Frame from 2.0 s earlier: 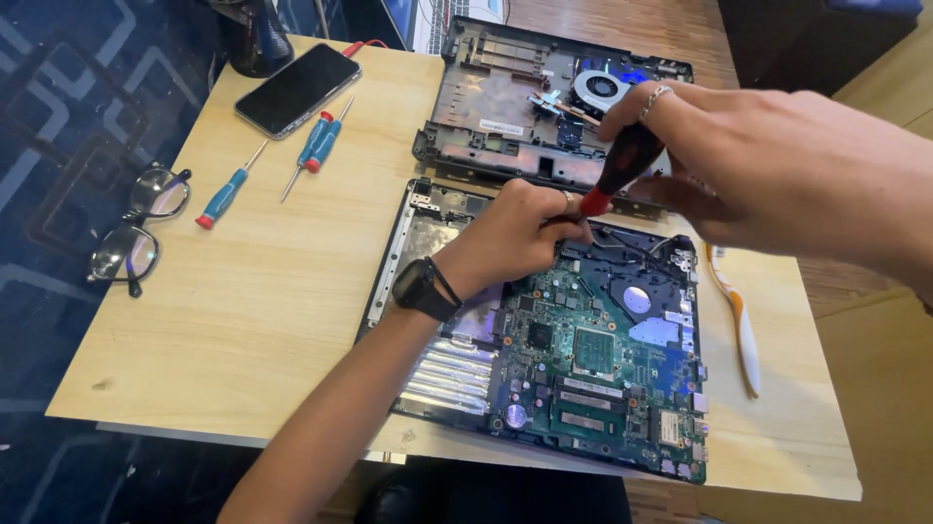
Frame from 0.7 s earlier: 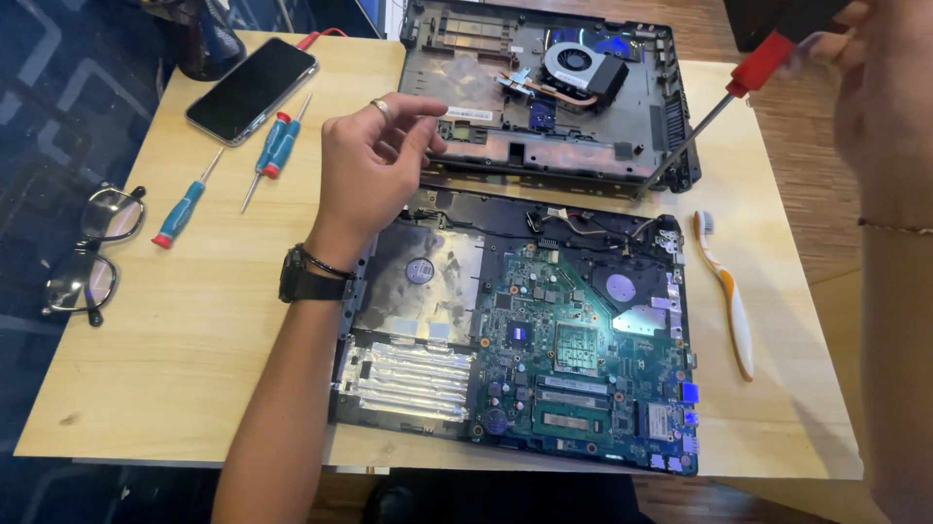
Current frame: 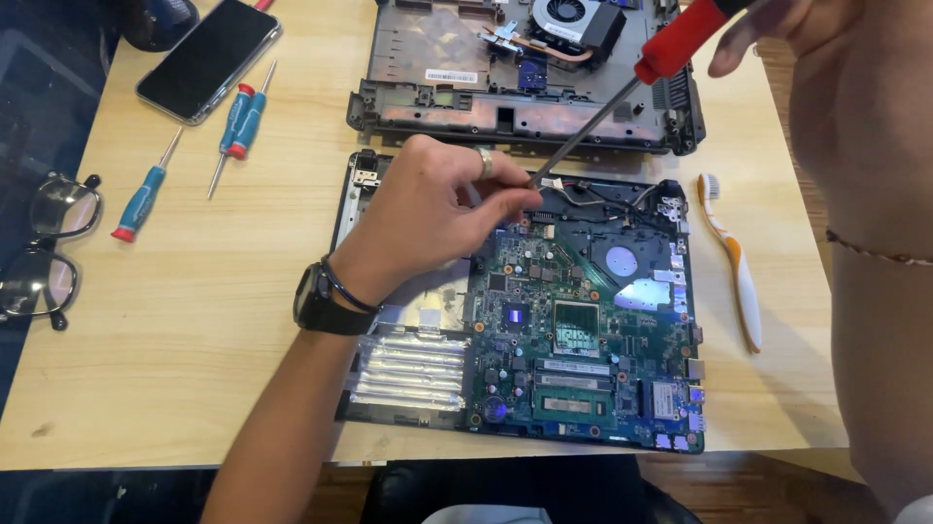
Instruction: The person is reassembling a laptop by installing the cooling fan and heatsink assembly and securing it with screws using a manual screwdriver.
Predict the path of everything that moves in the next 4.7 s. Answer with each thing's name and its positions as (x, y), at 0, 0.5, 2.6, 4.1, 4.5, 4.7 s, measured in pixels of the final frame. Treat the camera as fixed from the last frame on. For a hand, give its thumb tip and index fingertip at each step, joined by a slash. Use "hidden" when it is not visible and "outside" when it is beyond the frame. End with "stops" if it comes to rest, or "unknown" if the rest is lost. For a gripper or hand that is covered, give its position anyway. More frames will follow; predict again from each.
red and black screwdriver: (668, 52) hidden hidden (831, 104) (799, 326) (768, 328)
cooling fan and copper heatsink assembly: (566, 25) (566, 25) hidden (678, 75) (684, 283) (663, 289)
left hand: (536, 202)/(537, 194) (346, 64)/(353, 105) (284, 189)/(286, 197) (246, 234)/(230, 213) (299, 185)/(242, 192) (306, 177)/(248, 194)

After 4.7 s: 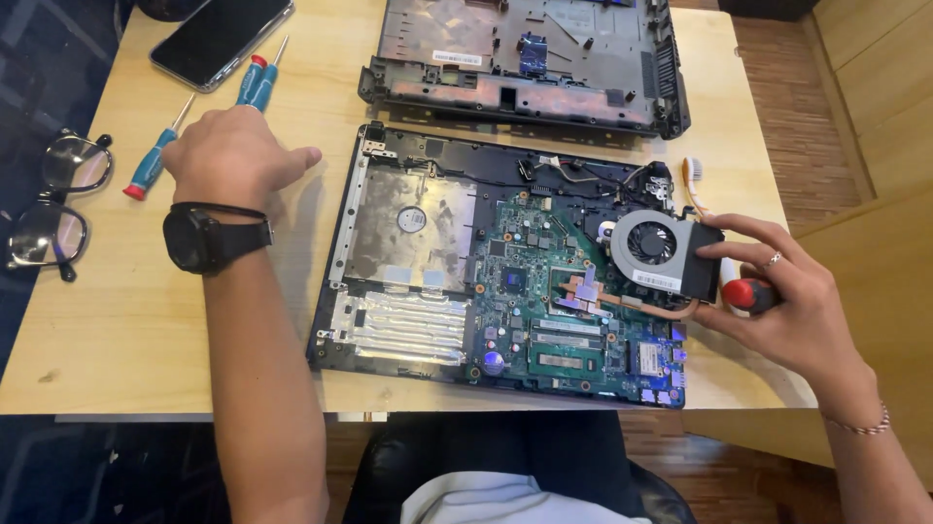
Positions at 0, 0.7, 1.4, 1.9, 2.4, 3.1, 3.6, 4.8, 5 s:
red and black screwdriver: (749, 295) (720, 273) (724, 279) (721, 282) (715, 273) (706, 265) (682, 260) (681, 249) (683, 250)
cooling fan and copper heatsink assembly: (655, 259) (630, 248) (636, 246) (634, 248) (631, 250) (635, 247) (633, 252) (629, 243) (630, 243)
left hand: (319, 150)/(261, 165) (318, 149)/(270, 187) (320, 148)/(272, 189) stops
right hand: (690, 306)/(702, 258) (672, 299)/(674, 246) (675, 300)/(681, 250) (675, 299)/(680, 254) (675, 311)/(669, 263) (659, 308)/(657, 255) (645, 321)/(640, 244) stops

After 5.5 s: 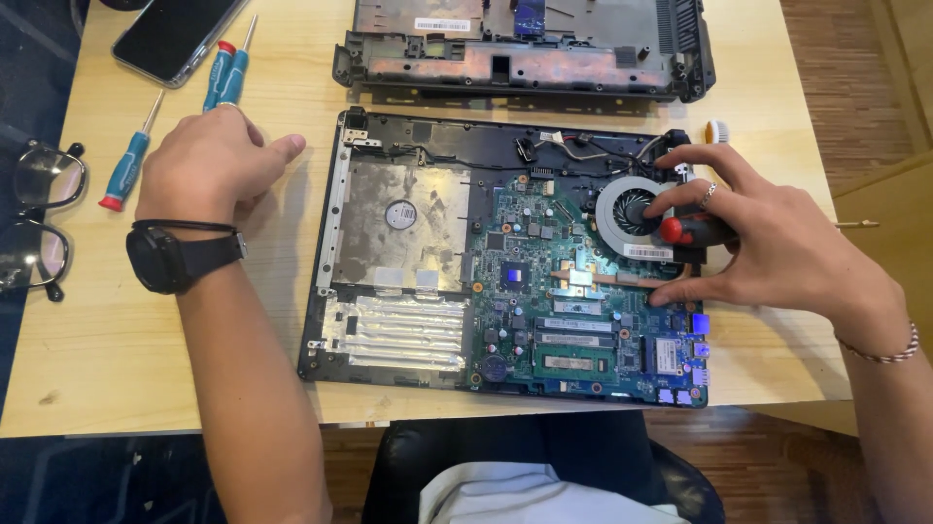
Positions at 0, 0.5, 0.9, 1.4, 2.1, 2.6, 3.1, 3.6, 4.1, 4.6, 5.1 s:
red and black screwdriver: (694, 231) (689, 235) (708, 230) (873, 203) (765, 188) (756, 208) (779, 208) (771, 236) (763, 235) (772, 245) (760, 247)
left hand: (295, 138)/(259, 178) (296, 138)/(256, 192) (295, 132)/(259, 156) (503, 129)/(471, 145) (580, 299)/(582, 247) (580, 299)/(578, 247) (580, 322)/(580, 241) (579, 317)/(576, 246) stops
right hand: (660, 312)/(655, 222) (661, 313)/(645, 215) (678, 310)/(660, 204) (931, 170)/(907, 187) (923, 132)/(842, 123) (898, 182)/(843, 162) (926, 171)/(867, 153) (900, 187)/(852, 182) (886, 180)/(840, 179) (845, 169)/(821, 238) (862, 205)/(839, 200)

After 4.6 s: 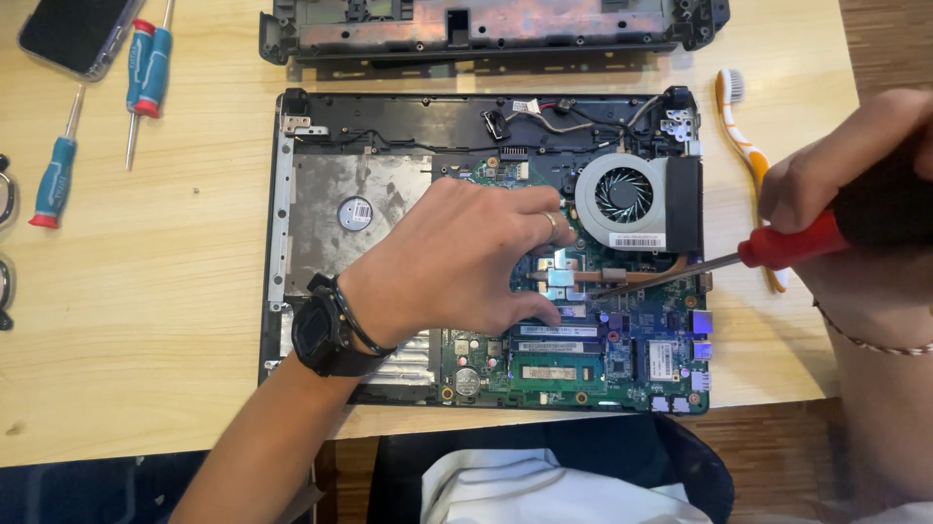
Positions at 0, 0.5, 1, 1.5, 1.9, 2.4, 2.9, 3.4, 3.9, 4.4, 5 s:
red and black screwdriver: (796, 243) (779, 248) (823, 265) (771, 203) (807, 266) (750, 240) (783, 283) (791, 308) (784, 297) (722, 295) (721, 337)
cooling fan and copper heatsink assembly: (627, 213) (627, 212) (626, 218) (623, 227) (623, 238) (622, 238) (621, 237) (621, 242) (623, 248) (625, 255) (625, 255)
left hand: (562, 329)/(555, 246) (561, 330)/(557, 243) (562, 327)/(555, 246) (553, 328)/(543, 260) (556, 333)/(544, 265) (558, 331)/(549, 261) (561, 331)/(558, 278) (554, 326)/(562, 277) (582, 332)/(576, 270) (643, 333)/(628, 320) (638, 347)/(628, 339)
right hand: (901, 149)/(861, 231) (922, 198)/(889, 187) (833, 287)/(804, 220) (794, 126)/(784, 139) (751, 271)/(778, 236) (637, 230)/(711, 247) (701, 321)/(798, 232) (713, 344)/(813, 270) (680, 326)/(786, 273) (763, 389)/(758, 259) (688, 398)/(811, 253)

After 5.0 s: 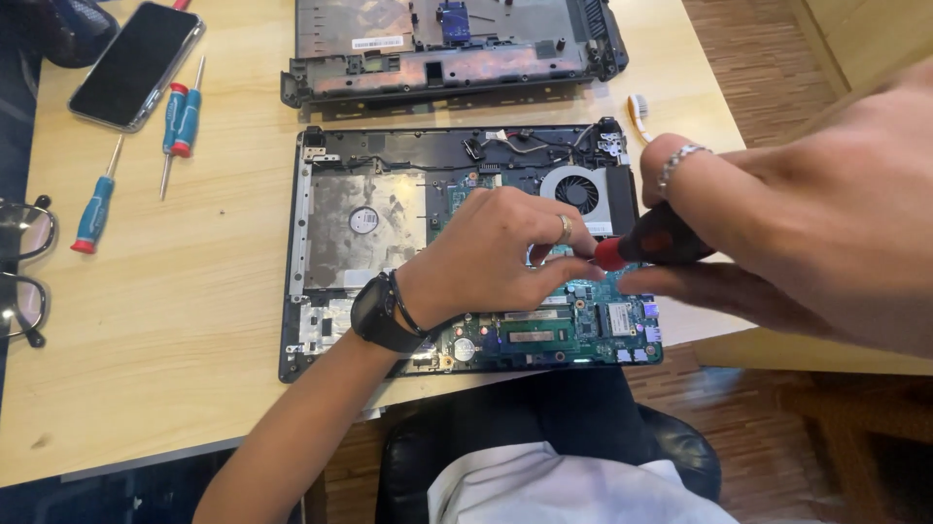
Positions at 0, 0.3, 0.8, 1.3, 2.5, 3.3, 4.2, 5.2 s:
red and black screwdriver: (649, 242) (630, 223) (645, 224) (650, 213) (646, 238) (645, 232) (674, 216) (623, 221)
left hand: (598, 271)/(590, 269) (565, 249)/(597, 255) (596, 255)/(603, 264) (590, 244)/(606, 254) (595, 247)/(604, 251) (596, 256)/(610, 261) (573, 263)/(576, 257) (564, 269)/(557, 263)
right hand: (631, 278)/(685, 164) (632, 233)/(628, 177) (651, 227)/(638, 194) (664, 244)/(664, 175) (671, 238)/(651, 206) (677, 255)/(631, 194) (731, 246)/(700, 176) (640, 263)/(624, 179)

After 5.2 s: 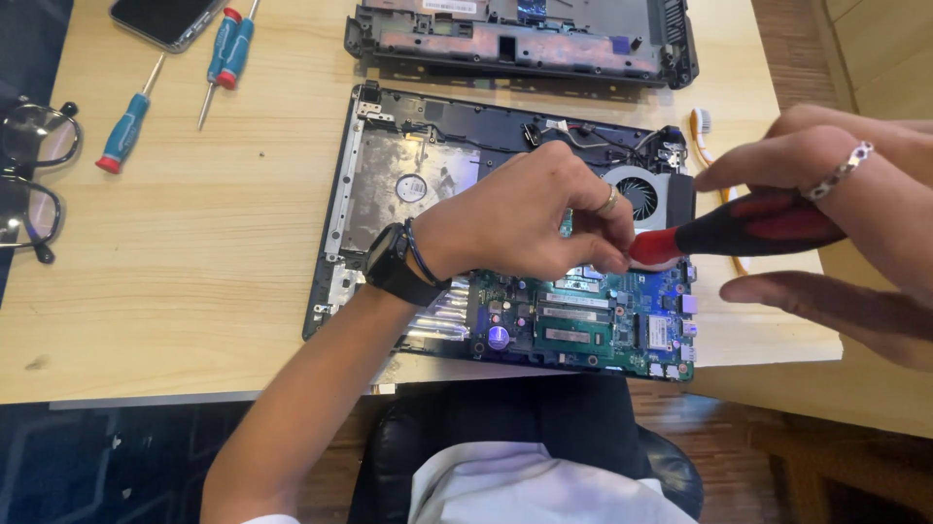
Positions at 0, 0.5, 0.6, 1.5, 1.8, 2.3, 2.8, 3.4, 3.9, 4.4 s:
red and black screwdriver: (707, 234) (656, 201) (646, 198) (630, 224) (631, 242) (630, 245) (645, 219) (646, 239) (642, 238) (649, 251)
left hand: (630, 274)/(622, 266) (594, 251)/(619, 248) (598, 250)/(615, 238) (579, 256)/(602, 244) (595, 259)/(627, 255) (591, 262)/(606, 264) (598, 249)/(623, 258) (611, 256)/(625, 261) (618, 270)/(621, 260) (614, 273)/(626, 261)
right hand: (719, 279)/(719, 191) (665, 239)/(659, 140) (663, 236)/(676, 142) (604, 286)/(671, 135) (635, 249)/(720, 208) (631, 284)/(672, 207) (712, 261)/(664, 207) (707, 263)/(690, 207) (681, 262)/(691, 201) (678, 285)/(706, 224)

